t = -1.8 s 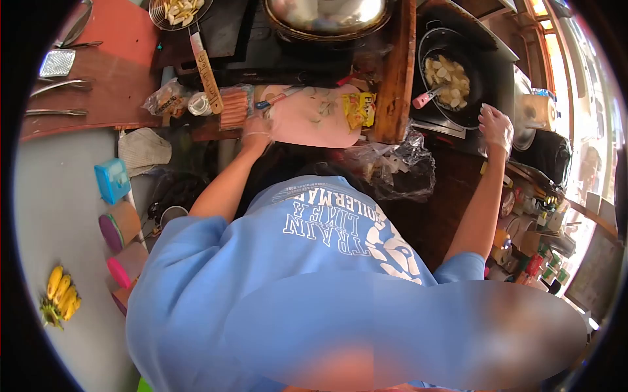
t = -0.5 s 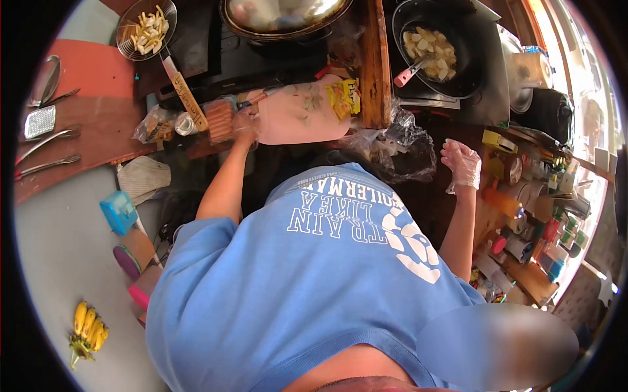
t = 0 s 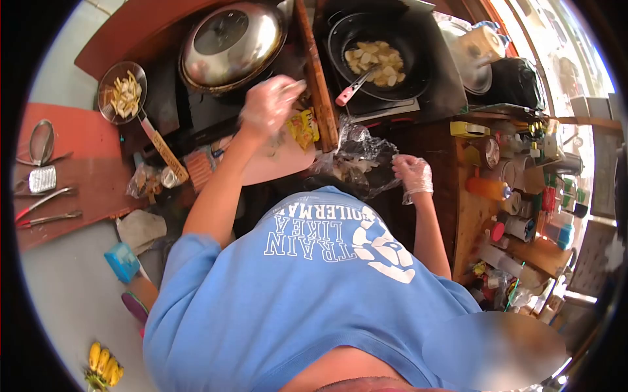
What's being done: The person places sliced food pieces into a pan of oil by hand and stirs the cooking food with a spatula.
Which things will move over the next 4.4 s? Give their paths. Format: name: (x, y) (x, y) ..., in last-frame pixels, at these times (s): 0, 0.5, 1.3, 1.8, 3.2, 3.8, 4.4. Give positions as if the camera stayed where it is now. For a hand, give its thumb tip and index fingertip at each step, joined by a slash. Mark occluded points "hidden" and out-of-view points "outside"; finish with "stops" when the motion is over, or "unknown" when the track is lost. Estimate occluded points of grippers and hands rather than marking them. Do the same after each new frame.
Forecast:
pale sliced food pieces: (292, 90) (354, 58) (280, 135) (262, 134) (394, 55) (387, 45) (393, 38)
left hand: (300, 89)/(295, 88) (366, 62)/(361, 56) (287, 140)/(281, 132) (268, 132)/(266, 129) (408, 53)/(409, 47) (399, 49)/(396, 39) (398, 38)/(401, 33)
right hand: (397, 158)/(395, 159) (402, 181)/(399, 180) (374, 214)/(374, 212) (288, 174)/(288, 175) (400, 66)/(398, 51) (397, 51)/(404, 36) (402, 38)/(404, 29)

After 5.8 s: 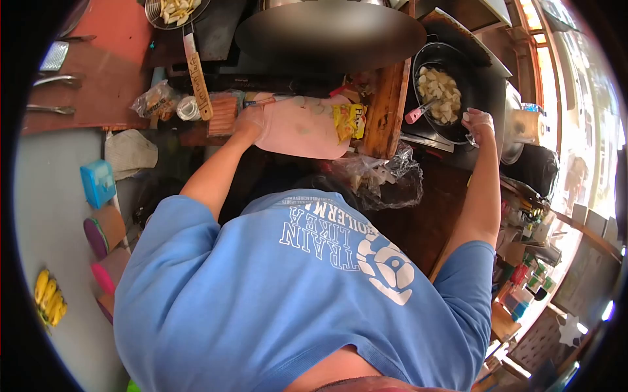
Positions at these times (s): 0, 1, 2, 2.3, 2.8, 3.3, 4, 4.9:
handful of pale food slices: hidden (322, 109) (386, 89) (440, 86) hidden hidden hidden hidden
left hand: (259, 115)/(258, 112) (329, 115)/(328, 106) (397, 84)/(394, 74) (438, 95)/(438, 85) (455, 90)/(458, 77) (311, 134)/(310, 124) (301, 133)/(301, 130) (325, 110)/(316, 110)
right hand: (466, 112)/(466, 107) (470, 118)/(471, 114) (475, 180)/(471, 174) (454, 203)/(449, 196) (421, 214)/(417, 208) (377, 201)/(373, 196) (387, 223)/(385, 219) unknown

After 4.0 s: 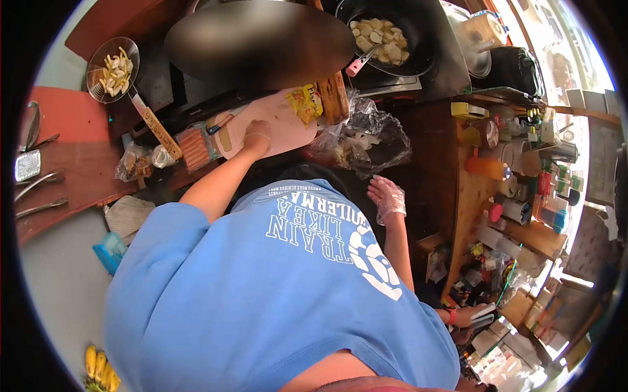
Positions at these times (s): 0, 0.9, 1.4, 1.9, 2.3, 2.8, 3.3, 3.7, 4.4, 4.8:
metal spatula with pink handle: (365, 59) (365, 59) (365, 59) (365, 58) (357, 39) (372, 8) (371, 30) (364, 25) (356, 11) (344, 20)
left hand: (266, 133)/(266, 131) (281, 104)/(273, 108) (280, 109)/(279, 111) (395, 41)/(390, 37) (365, 44)/(360, 41) (374, 6)/(367, 7) (368, 30)/(366, 30) (359, 29)/(363, 26) (352, 17)/(354, 15) (339, 18)/(336, 18)

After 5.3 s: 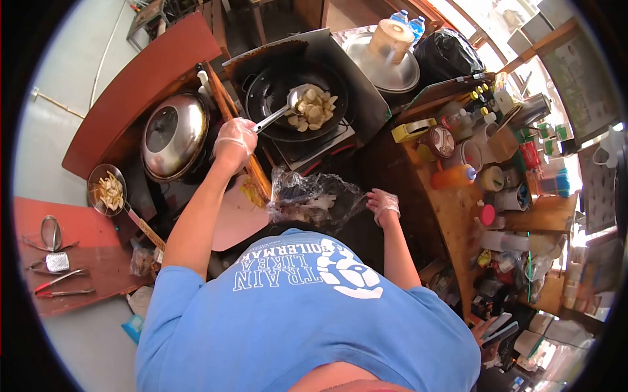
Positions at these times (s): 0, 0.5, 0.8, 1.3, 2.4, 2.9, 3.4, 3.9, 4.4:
metal spatula with pink handle: (272, 119) (251, 101) (251, 105) (244, 111) (134, 163) (125, 202) (146, 179) (168, 165) (141, 154)
domed steel wok lid: (174, 135) (174, 135) (174, 135) (174, 135) (167, 142) (171, 130) (259, 91) (301, 100) (297, 102)
left hand: (251, 131)/(253, 131) (240, 117)/(238, 118) (224, 129)/(227, 126) (209, 159)/(211, 147) (118, 214)/(117, 207) (119, 243)/(117, 239) (127, 201)/(131, 203) (148, 190)/(150, 188) (128, 180)/(131, 178)
right hand: (374, 189)/(372, 189) (356, 198)/(355, 199) (341, 210)/(340, 210) (322, 240)/(319, 239) (153, 142)/(162, 137) (139, 125)/(146, 113) (232, 65)/(249, 54) (289, 76)/(309, 70) (288, 83)/(302, 70)

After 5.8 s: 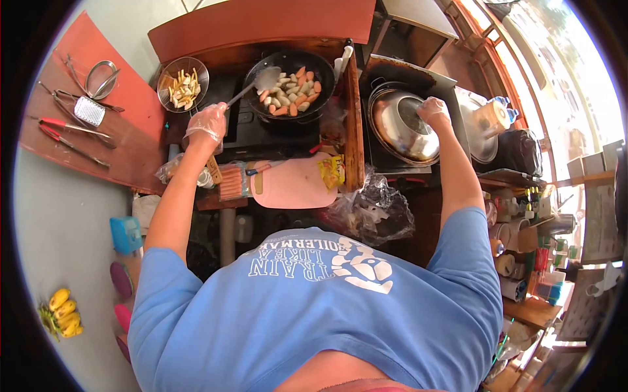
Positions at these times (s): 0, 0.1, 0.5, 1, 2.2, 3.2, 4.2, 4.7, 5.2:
metal spatula with pink handle: (240, 95) (238, 91) (250, 107) (265, 107) (244, 107) (261, 84) (262, 95) (259, 88) (261, 94)
left hand: (223, 114)/(225, 109) (221, 110)/(222, 108) (232, 119)/(233, 116) (242, 123)/(241, 116) (224, 122)/(227, 115) (243, 97)/(245, 94) (240, 106)/(244, 99) (238, 97)/(243, 92) (241, 104)/(244, 101)
right hand: (422, 107)/(427, 103) (418, 111)/(426, 104) (444, 110)/(446, 117) (407, 187)/(401, 189) (463, 195)/(453, 201) (302, 205)/(301, 216) (337, 235)/(324, 239) (333, 239)/(322, 241) (330, 238)/(321, 241)

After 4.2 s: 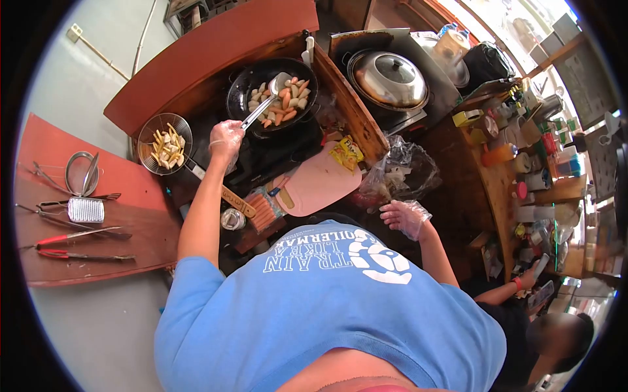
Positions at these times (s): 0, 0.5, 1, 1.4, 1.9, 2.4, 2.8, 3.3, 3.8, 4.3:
metal spatula with pink handle: (258, 112) (255, 104) (260, 110) (226, 104) (257, 116) (257, 106) (256, 98) (246, 104) (250, 107) (232, 114)
left hand: (242, 131)/(241, 124) (239, 122)/(240, 116) (244, 128)/(245, 124) (215, 125)/(216, 121) (246, 131)/(245, 124) (237, 126)/(237, 119) (242, 114)/(244, 109) (234, 117)/(235, 113) (229, 122)/(233, 117) (215, 129)/(214, 125)
right hand: (393, 200)/(382, 211) (387, 208)/(378, 216) (383, 209)/(376, 217) (383, 215)/(378, 222) (384, 220)/(380, 227) (387, 225)/(384, 232) (385, 225)/(383, 232) (385, 226)/(384, 233) (392, 223)/(392, 230) (395, 230)/(396, 235)

